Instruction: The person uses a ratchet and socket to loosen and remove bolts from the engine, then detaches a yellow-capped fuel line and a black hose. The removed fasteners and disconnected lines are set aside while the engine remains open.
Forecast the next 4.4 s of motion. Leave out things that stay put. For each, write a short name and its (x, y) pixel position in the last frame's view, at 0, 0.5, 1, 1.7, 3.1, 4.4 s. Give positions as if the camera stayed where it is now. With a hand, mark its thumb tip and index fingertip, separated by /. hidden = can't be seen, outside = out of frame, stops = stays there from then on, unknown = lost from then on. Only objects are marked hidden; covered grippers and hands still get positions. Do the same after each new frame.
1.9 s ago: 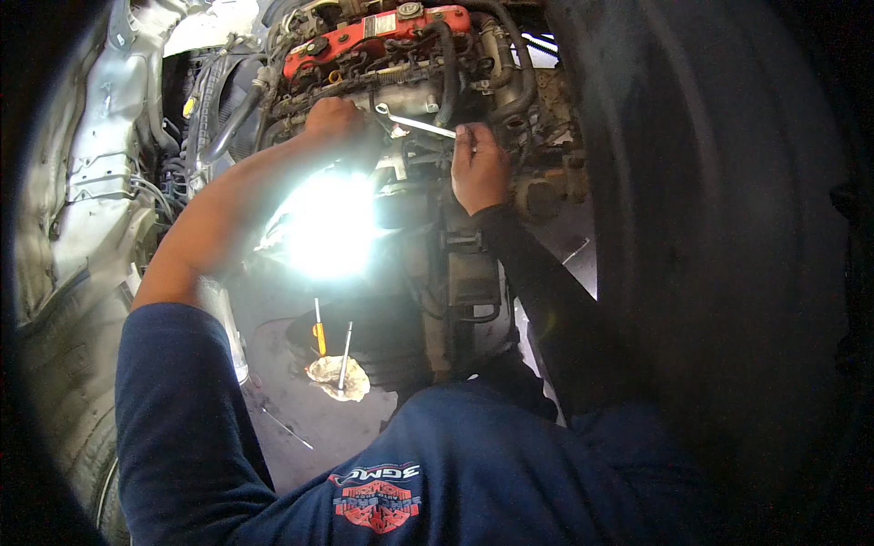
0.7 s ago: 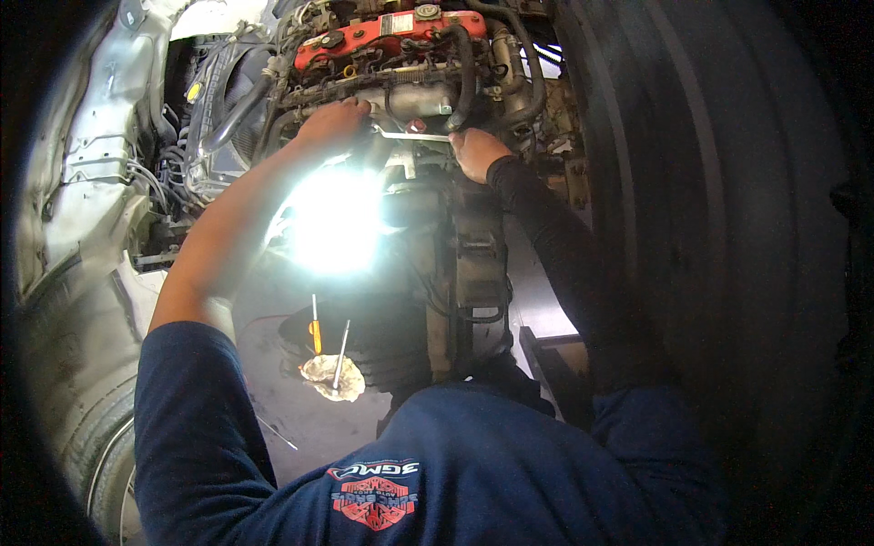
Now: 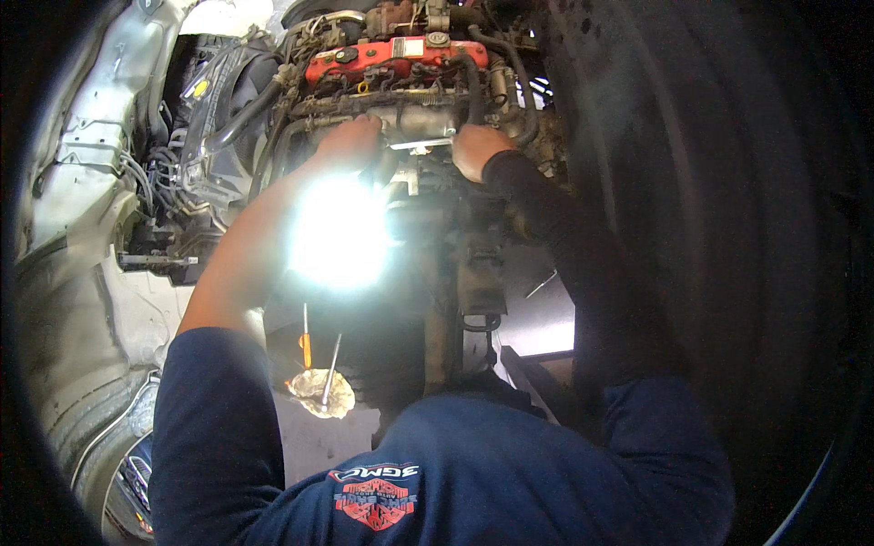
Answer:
silver offset ring wrench: (425, 143) (424, 138) (458, 155) (464, 145) (281, 308) (332, 429)
left hand: (365, 136)/(368, 130) (389, 157)/(367, 135) (405, 138)/(379, 145) (404, 149)/(383, 140) (258, 284)/(274, 286) (316, 410)/(321, 423)
right hand: (459, 146)/(466, 152) (453, 125)/(461, 119) (492, 174)/(493, 181) (496, 165)/(499, 176) (413, 151)/(425, 131) (404, 129)/(418, 124)

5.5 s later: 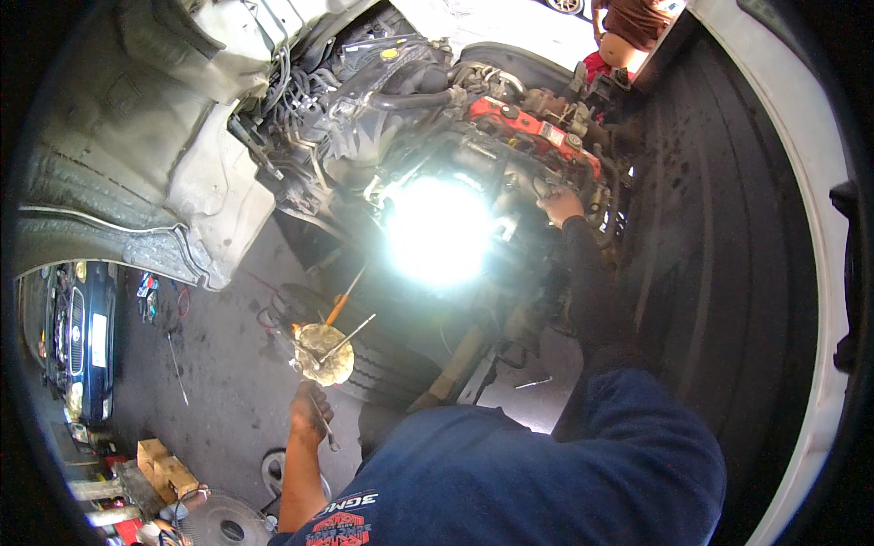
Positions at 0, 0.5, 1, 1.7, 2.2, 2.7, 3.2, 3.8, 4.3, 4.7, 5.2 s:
silver offset ring wrench: (315, 407) (376, 296) (410, 307) (374, 354) (330, 387) (334, 379) (332, 393) (326, 417) (332, 404) (394, 343) (479, 258)
left hand: (310, 380)/(311, 392) (380, 294)/(391, 298) (415, 304)/(435, 294) (362, 329)/(377, 328) (319, 369)/(328, 369) (328, 356)/(335, 359) (325, 375)/(332, 379) (320, 397)/(327, 401) (328, 383)/(334, 388) (453, 278)/(441, 260) (559, 217)/(549, 201)
right hand: (537, 201)/(549, 198) (417, 317)/(415, 300) (437, 318)/(433, 299) (589, 217)/(583, 220) (558, 216)/(559, 226) (559, 229)/(562, 232) (557, 221)/(561, 226) (563, 228)/(584, 230) (550, 220)/(558, 231) (529, 225)/(542, 221) (530, 236)/(531, 222)

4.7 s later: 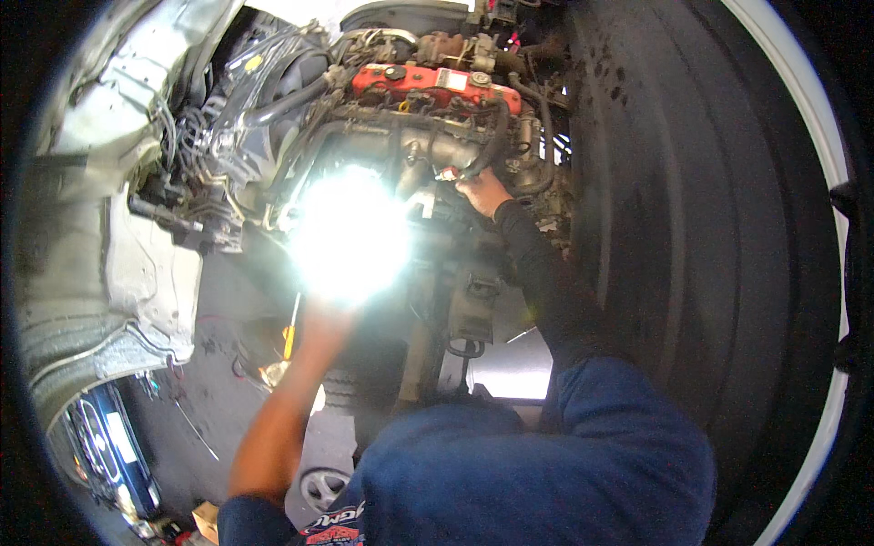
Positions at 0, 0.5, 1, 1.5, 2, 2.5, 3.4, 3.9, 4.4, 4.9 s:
silver offset ring wrench: (348, 362) (403, 247) (461, 141) (457, 144) (458, 146) (455, 146) (449, 151) (449, 155) (449, 153) (443, 160)
left hand: (372, 288)/(356, 270) (483, 171)/(468, 156) (471, 158)/(464, 137) (471, 160)/(457, 152) (473, 162)/(459, 156) (468, 160)/(458, 154) (456, 164)/(453, 155) (460, 169)/(456, 156) (458, 167)/(454, 155) (451, 180)/(447, 161)
right hand: (455, 187)/(470, 177) (458, 200)/(457, 183) (471, 181)/(465, 185) (462, 174)/(462, 177) (471, 178)/(467, 176) (465, 175)/(466, 173) (465, 180)/(463, 172) stops

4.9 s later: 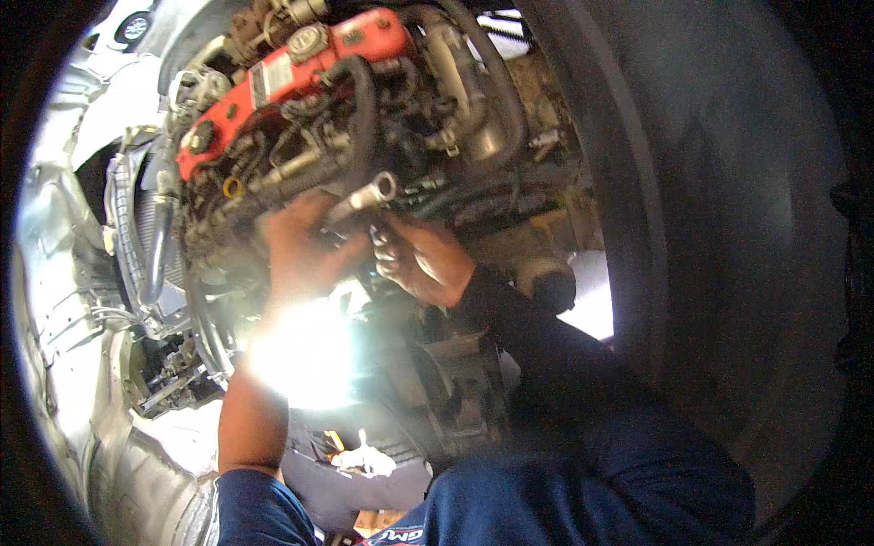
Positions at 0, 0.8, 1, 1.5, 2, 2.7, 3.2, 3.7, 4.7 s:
silver offset ring wrench: (332, 217) (334, 215) (334, 215) (335, 215) (334, 215) (335, 215) (334, 215) (341, 216) (273, 473)
left hand: (361, 241)/(340, 208) (363, 234)/(349, 200) (363, 234)/(348, 204) (361, 233)/(352, 200) (362, 233)/(348, 202) (362, 233)/(353, 203) (361, 235)/(349, 203) (368, 238)/(350, 215) (277, 473)/(271, 463)
right hand: (393, 213)/(377, 227) (394, 220)/(378, 221) (394, 217)/(378, 219) (392, 212)/(375, 221) (389, 215)/(375, 220) (392, 213)/(373, 223) (390, 217)/(373, 222) (396, 218)/(381, 224) (388, 297)/(395, 275)

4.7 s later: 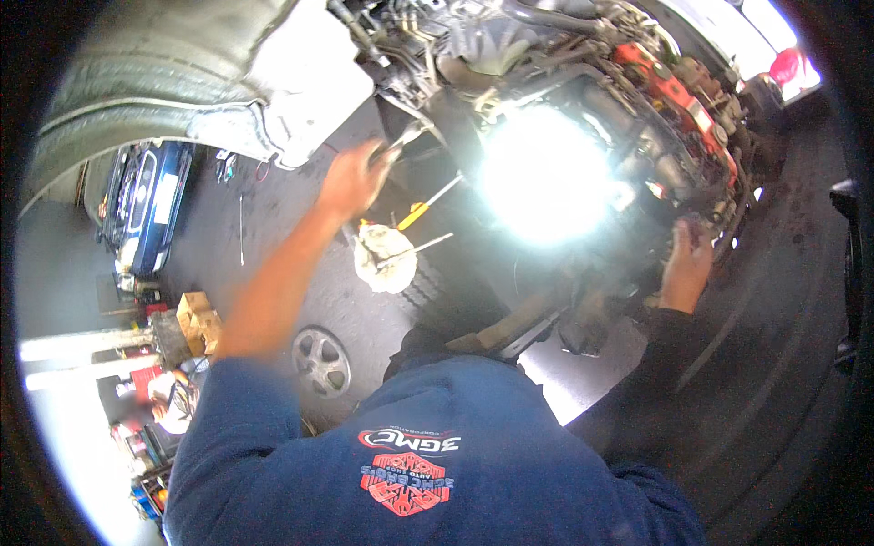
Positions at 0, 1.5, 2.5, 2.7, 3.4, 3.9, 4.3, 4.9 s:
chrome ratchet with socket extension: (417, 248) (412, 247) (706, 117) stops
left hand: (395, 162)/(386, 154) (380, 262)/(385, 252) (417, 239)/(425, 219) (502, 168)/(516, 153) (696, 130)/(689, 120) (697, 124)/(689, 116) (701, 118)/(696, 106) (704, 115)/(705, 107)
right hand: (673, 225)/(674, 224) (427, 275)/(446, 267) (723, 79)/(739, 100) (720, 82)/(734, 98) (709, 85)/(721, 76) (726, 99)/(730, 77) (733, 94)/(730, 84) (736, 101)/(728, 76)

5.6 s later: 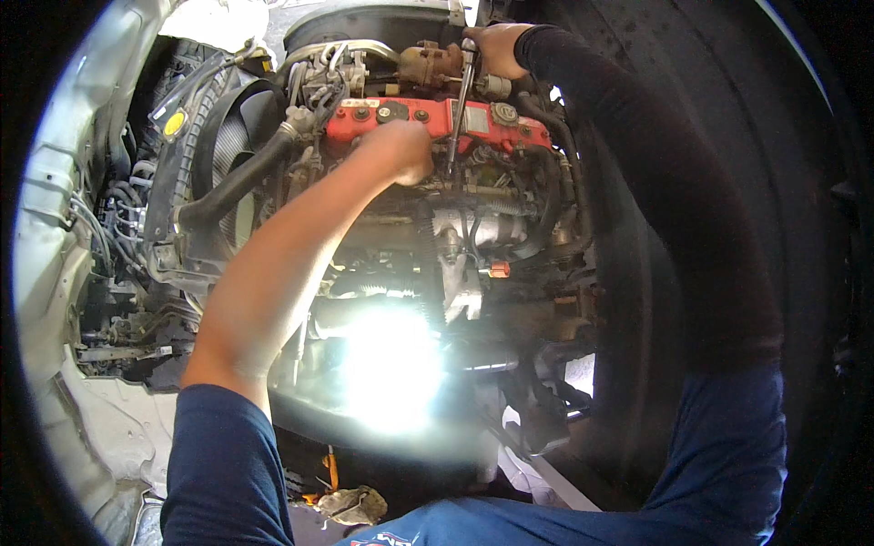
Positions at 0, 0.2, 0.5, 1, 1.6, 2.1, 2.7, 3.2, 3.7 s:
chrome ratchet with socket extension: (459, 109) (457, 110) (459, 111) (458, 115) (462, 113) (471, 126) (471, 121) (462, 115) (458, 116)
left hand: (421, 166)/(406, 158) (422, 136)/(407, 135) (425, 157)/(405, 150) (434, 170)/(410, 157) (435, 163)/(411, 161) (438, 163)/(411, 161) (438, 162)/(411, 162) (440, 161)/(414, 164) (425, 175)/(411, 174)
right hand: (498, 62)/(469, 33) (497, 66)/(466, 36) (508, 66)/(469, 36) (484, 67)/(459, 58) (496, 72)/(480, 61) (474, 72)/(502, 58) (478, 73)/(496, 56) (488, 65)/(466, 48) (488, 64)/(458, 44)

